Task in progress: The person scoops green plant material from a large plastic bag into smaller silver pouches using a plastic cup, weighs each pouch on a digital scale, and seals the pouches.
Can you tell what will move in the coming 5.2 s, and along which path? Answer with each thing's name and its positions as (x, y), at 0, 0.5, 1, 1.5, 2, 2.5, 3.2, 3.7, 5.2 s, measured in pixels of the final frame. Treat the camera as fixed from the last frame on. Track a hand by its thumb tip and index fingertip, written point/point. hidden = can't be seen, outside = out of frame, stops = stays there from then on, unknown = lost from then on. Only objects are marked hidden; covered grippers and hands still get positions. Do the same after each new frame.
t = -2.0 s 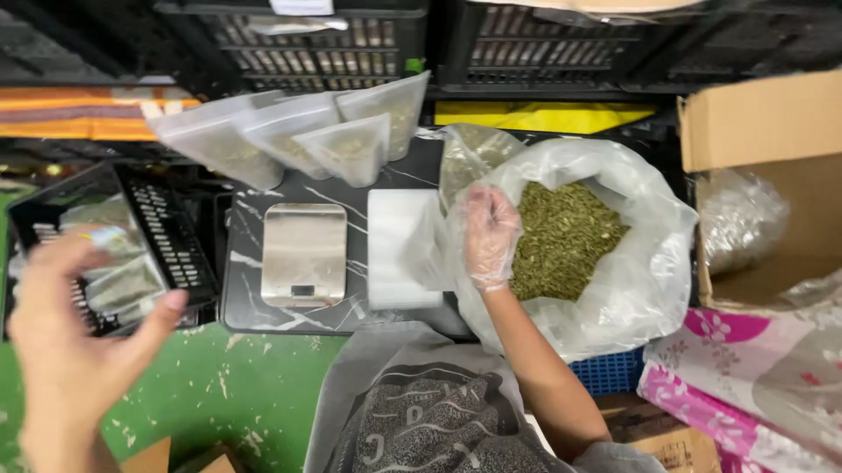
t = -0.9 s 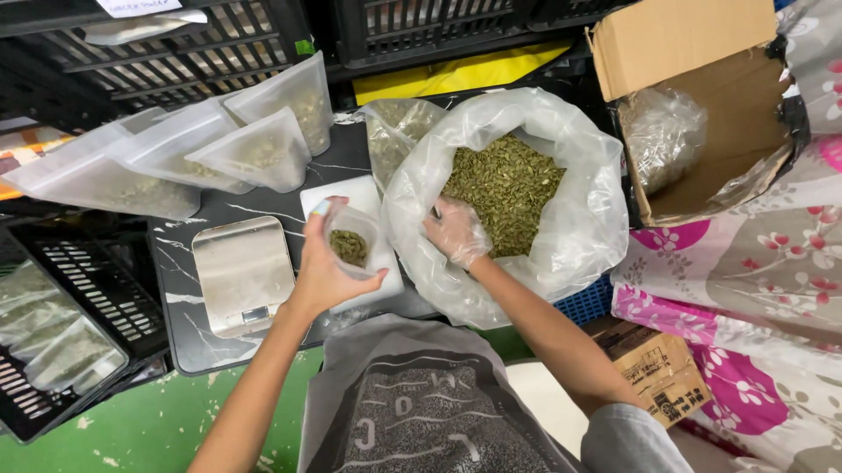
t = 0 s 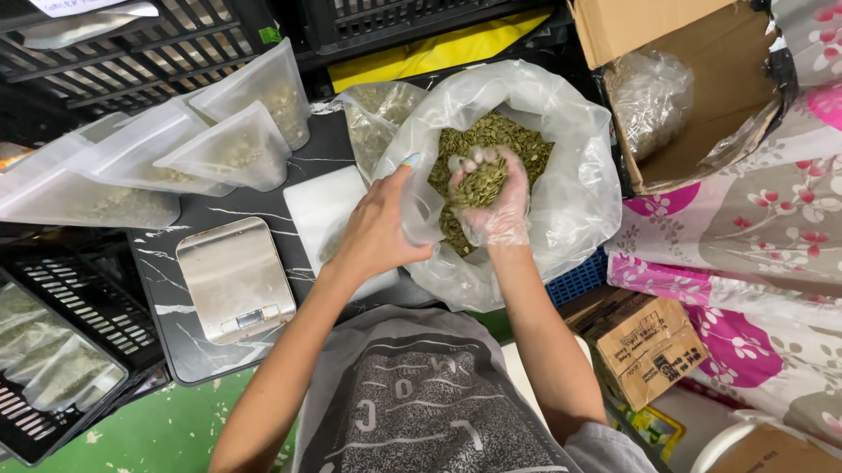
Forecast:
translucent zip pouch: (405, 217) (396, 223) (400, 220) (402, 220) (416, 212) (402, 216) (399, 212) (226, 263) (183, 281)
left hand: (432, 254)/(408, 169) (441, 245)/(430, 169) (441, 247)/(429, 172) (423, 252)/(387, 182) (438, 245)/(411, 171) (444, 240)/(431, 168) (424, 244)/(383, 168) (268, 254)/(165, 252) (329, 296)/(333, 298)
right hand: (495, 147)/(492, 162) (501, 157)/(491, 172) (521, 144)/(516, 165) (412, 203)/(414, 200) (484, 165)/(482, 178) (499, 155)/(501, 167) (461, 186)/(463, 179) (229, 226)/(214, 223) (469, 130)/(450, 138)

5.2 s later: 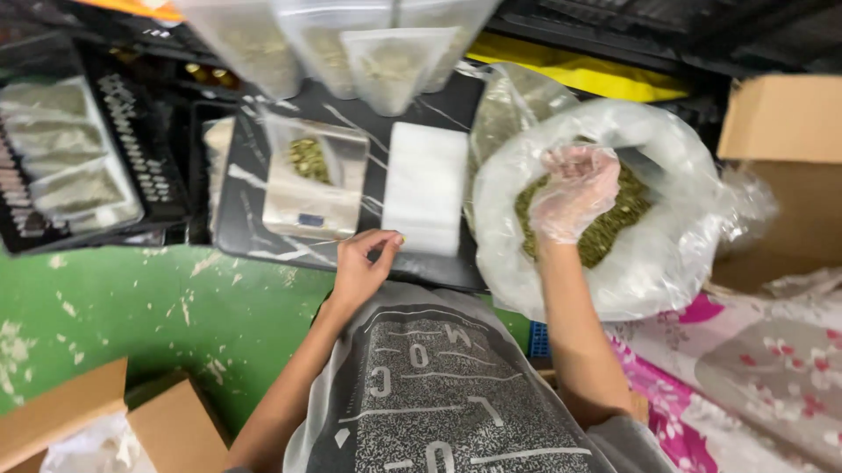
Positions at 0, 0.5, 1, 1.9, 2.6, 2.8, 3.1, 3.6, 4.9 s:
left hand: (401, 238)/(404, 241) (476, 229)/(476, 205) (488, 228)/(493, 207) (398, 232)/(381, 210) (358, 180)/(271, 117) (360, 183)/(270, 124) (361, 182)/(263, 123) (350, 202)/(238, 122) (524, 221)/(527, 228)
right hand: (607, 154)/(582, 154) (509, 177)/(503, 180) (585, 189)/(584, 185) (508, 118)/(512, 146) (292, 44)/(311, 78) (284, 51)/(295, 96) (274, 45)/(284, 98) (305, 31)/(337, 88) (504, 191)/(500, 190)

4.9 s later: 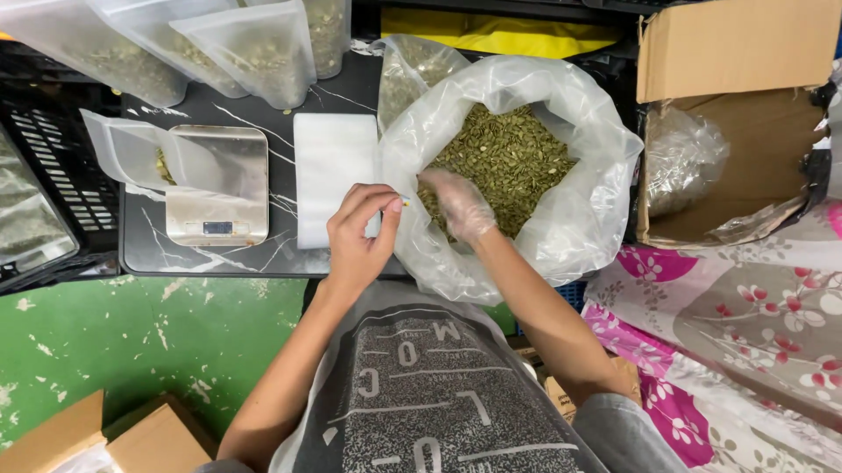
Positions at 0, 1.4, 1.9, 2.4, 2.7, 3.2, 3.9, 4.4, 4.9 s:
left hand: (395, 197)/(402, 204) (321, 197)/(327, 207) (162, 201)/(180, 198) (33, 203)/(64, 204) (34, 201)/(64, 203) (31, 205)/(63, 204) (29, 206)/(63, 211) (35, 204)/(66, 208) (38, 205)/(69, 211)
right hand: (414, 169)/(417, 169) (509, 142)/(514, 169) (351, 41)/(365, 96) (130, 61)/(136, 73) (38, 33)/(74, 99) (153, 51)/(116, 32) (97, 54)/(110, 78) (197, 75)/(196, 87) (39, 44)/(73, 92)

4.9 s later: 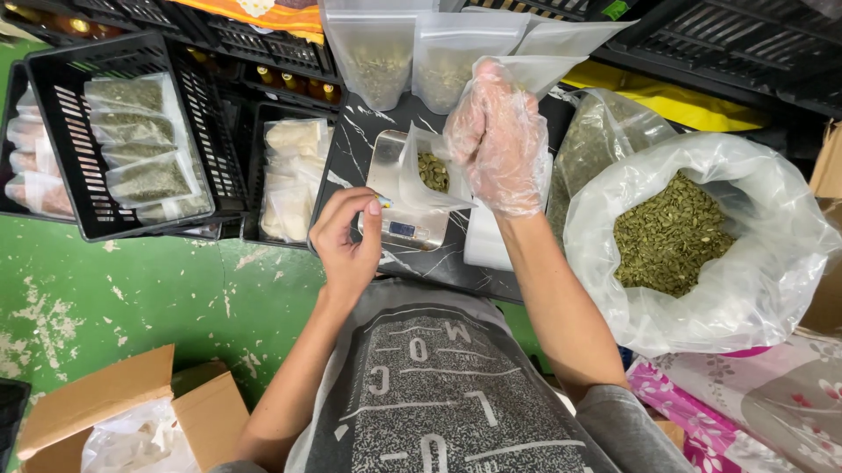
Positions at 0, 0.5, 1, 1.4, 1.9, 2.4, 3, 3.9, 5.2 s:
left hand: (373, 201)/(381, 208) (374, 202)/(381, 210) (373, 203)/(380, 210) (374, 202)/(381, 210) (374, 203)/(381, 210) (374, 202)/(381, 209) (373, 203)/(380, 211) (373, 202)/(381, 210) (398, 143)/(394, 112)
right hand: (475, 83)/(487, 126) (485, 102)/(491, 113) (477, 89)/(501, 116) (481, 87)/(486, 121) (485, 98)/(486, 101) (478, 79)/(478, 139) (482, 71)/(498, 118) (489, 69)/(501, 112) (532, 149)/(518, 151)

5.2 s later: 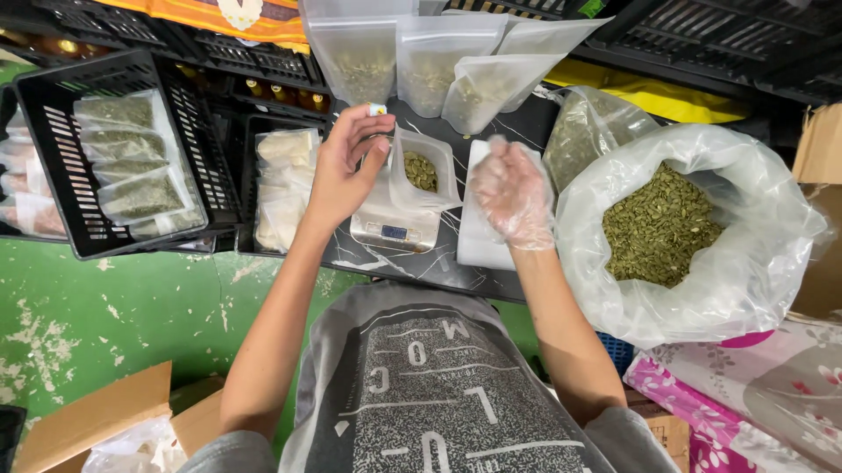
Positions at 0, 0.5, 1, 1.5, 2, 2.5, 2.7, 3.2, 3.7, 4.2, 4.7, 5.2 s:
translucent zip pouch: (422, 171) (422, 171) (410, 175) (403, 177) (392, 180) (435, 171) (504, 144) (549, 99) stops
left hand: (385, 144)/(380, 113) (385, 142)/(378, 113) (376, 162)/(362, 118) (376, 151)/(349, 121) (375, 156)/(339, 120) (409, 147)/(376, 112) (477, 132)/(450, 91) (479, 109)/(463, 79) (460, 147)/(470, 126) (548, 176)/(549, 146) (556, 219)/(561, 190) (484, 269)/(502, 217)
right hand: (518, 144)/(504, 147) (656, 177)/(697, 165) (416, 226)/(438, 134) (432, 171)/(432, 169) (397, 162)/(403, 169) (497, 155)/(495, 161) (556, 121)/(552, 124) (607, 76)/(605, 44) (564, 140)/(584, 88) (645, 161)/(651, 153) (752, 190)/(767, 178) (567, 196)/(566, 173)

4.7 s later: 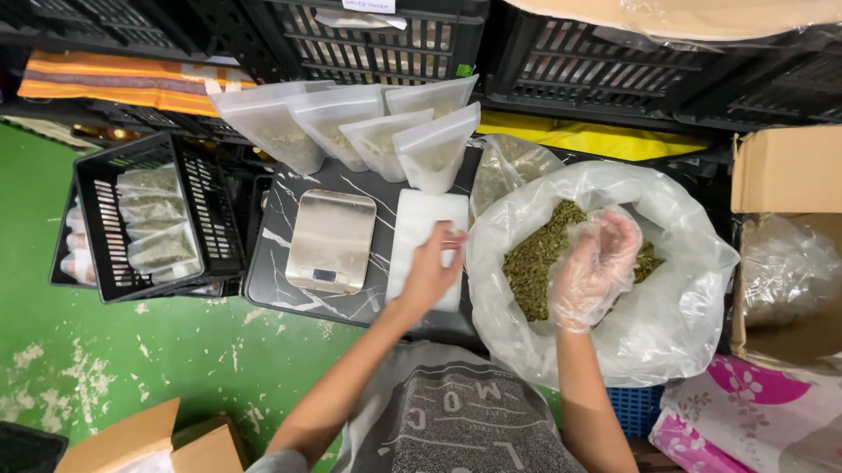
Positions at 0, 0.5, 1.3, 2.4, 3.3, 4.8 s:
translucent zip pouch: (424, 239) (424, 239) (428, 227) (432, 229) (412, 218) (322, 233)
left hand: (462, 258)/(460, 231) (416, 309)/(431, 257) (415, 284)/(417, 256) (417, 284)/(410, 261) (402, 268)/(399, 240) (363, 259)/(365, 264)
right hand: (590, 224)/(601, 212) (440, 237)/(437, 216) (433, 254)/(423, 242) (424, 279)/(432, 276) (409, 250)/(413, 250) (372, 257)/(371, 257)

